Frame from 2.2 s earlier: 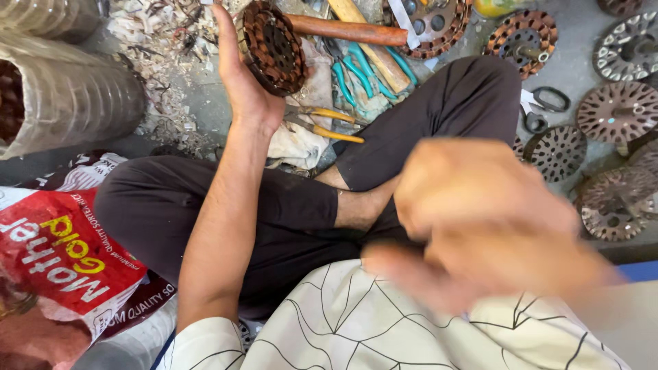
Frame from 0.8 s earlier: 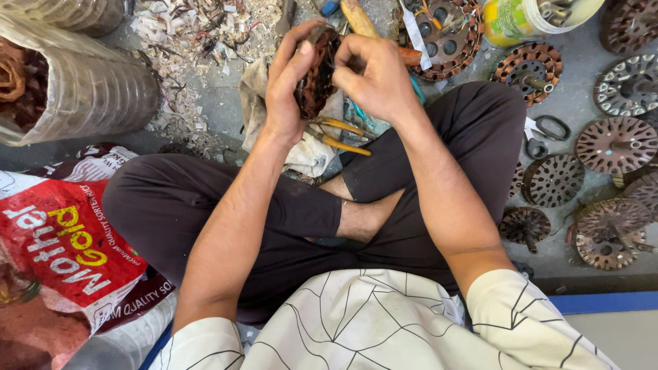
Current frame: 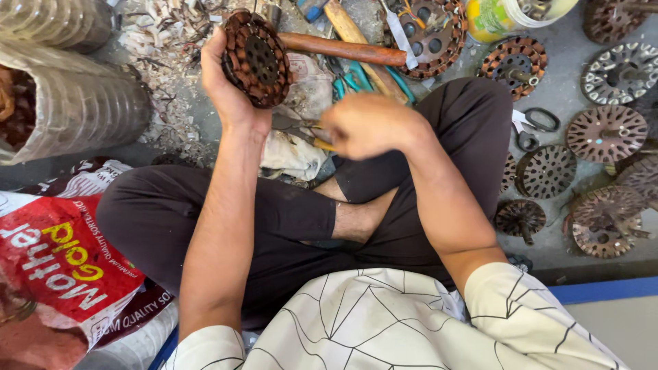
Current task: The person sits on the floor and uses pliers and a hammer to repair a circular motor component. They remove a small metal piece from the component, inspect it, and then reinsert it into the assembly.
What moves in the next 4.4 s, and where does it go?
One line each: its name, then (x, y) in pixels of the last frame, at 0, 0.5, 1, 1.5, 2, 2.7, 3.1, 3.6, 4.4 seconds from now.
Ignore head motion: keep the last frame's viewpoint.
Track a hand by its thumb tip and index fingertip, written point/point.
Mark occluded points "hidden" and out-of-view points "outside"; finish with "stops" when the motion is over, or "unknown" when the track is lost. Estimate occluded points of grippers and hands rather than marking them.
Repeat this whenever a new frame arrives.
round motor stator with copper windings: (255, 59) (298, 72) (302, 74) (286, 67) (315, 84) (289, 69) (299, 73) (291, 70) (297, 75)
left hand: (212, 32)/(247, 20) (280, 49)/(297, 25) (288, 53)/(304, 29) (270, 47)/(281, 19) (312, 67)/(323, 41) (267, 47)/(282, 17) (282, 51)/(296, 20) (270, 49)/(286, 18) (268, 49)/(299, 17)
right hand: (340, 144)/(338, 140) (333, 53)/outside (332, 56)/(336, 49) (376, 57)/(381, 41) (340, 47)/(342, 39) (349, 27)/outside (326, 42)/(329, 32) (324, 59)/(328, 54) (338, 38)/(343, 38)

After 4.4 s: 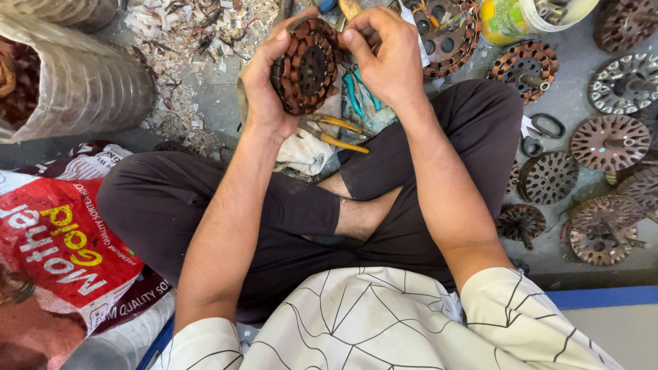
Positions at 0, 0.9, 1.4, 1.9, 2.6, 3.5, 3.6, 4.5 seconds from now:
left hand: (280, 38)/(313, 8) (291, 41)/(330, 20) (271, 29)/(316, 13) (259, 25)/(304, 14) (283, 39)/(297, 9) (311, 52)/(309, 14) stops
right hand: (350, 32)/(355, 32) (356, 18)/(362, 21) (345, 30)/(353, 28) (325, 43)/(324, 31) (328, 52)/(320, 25) (328, 56)/(327, 20) (330, 53)/(330, 24) (331, 48)/(332, 32)

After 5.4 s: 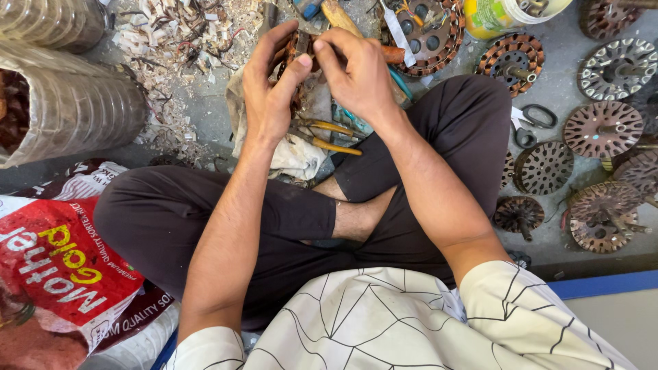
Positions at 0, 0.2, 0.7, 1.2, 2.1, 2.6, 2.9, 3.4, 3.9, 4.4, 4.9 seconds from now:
round motor stator with copper windings: (295, 66) (296, 66) (295, 66) (289, 63) (288, 64) (287, 64) (287, 64) (287, 63) (282, 65) (296, 64) (295, 64)
left hand: (305, 61)/(293, 25) (307, 63)/(294, 26) (306, 62)/(295, 26) (298, 61)/(293, 24) (294, 56)/(289, 24) (294, 55)/(290, 24) (294, 56)/(289, 24) (292, 55)/(289, 24) (258, 35)/(269, 22) (272, 34)/(286, 22) (260, 33)/(281, 24)
right hand: (319, 46)/(318, 45) (319, 42)/(314, 51) (321, 40)/(318, 48) (323, 39)/(329, 35) (335, 24)/(337, 40) (336, 28)/(337, 40) (330, 39)/(324, 27) (336, 49)/(323, 34) (299, 100)/(304, 19) (289, 119)/(300, 18) (290, 114)/(301, 22)

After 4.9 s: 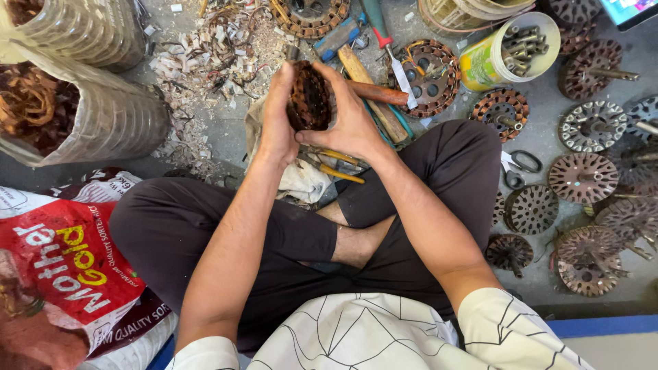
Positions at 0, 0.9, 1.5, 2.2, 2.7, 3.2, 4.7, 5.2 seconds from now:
round motor stator with copper windings: (309, 98) (295, 91) stops
yellow-handled pliers: (327, 162) (327, 162) (311, 154) (287, 139) (282, 132) (284, 134) (359, 89) (359, 89)
dirty white cloth rag: (301, 173) (301, 173) (301, 173) (229, 117) (238, 123) stops
left hand: (282, 69)/(299, 63) (293, 70)/(281, 57) (293, 70)/(282, 57) (288, 67)/(278, 55) (287, 68)/(277, 55) (287, 69)/(277, 55) (315, 76)/(305, 41) (270, 99)/(308, 51)
right hand: (300, 141)/(318, 63) (349, 177)/(339, 140) (333, 165)/(318, 132) (304, 161)/(293, 121) (287, 166)/(288, 161) (298, 169)/(296, 165) (350, 84)/(363, 65) (368, 63)/(365, 29)

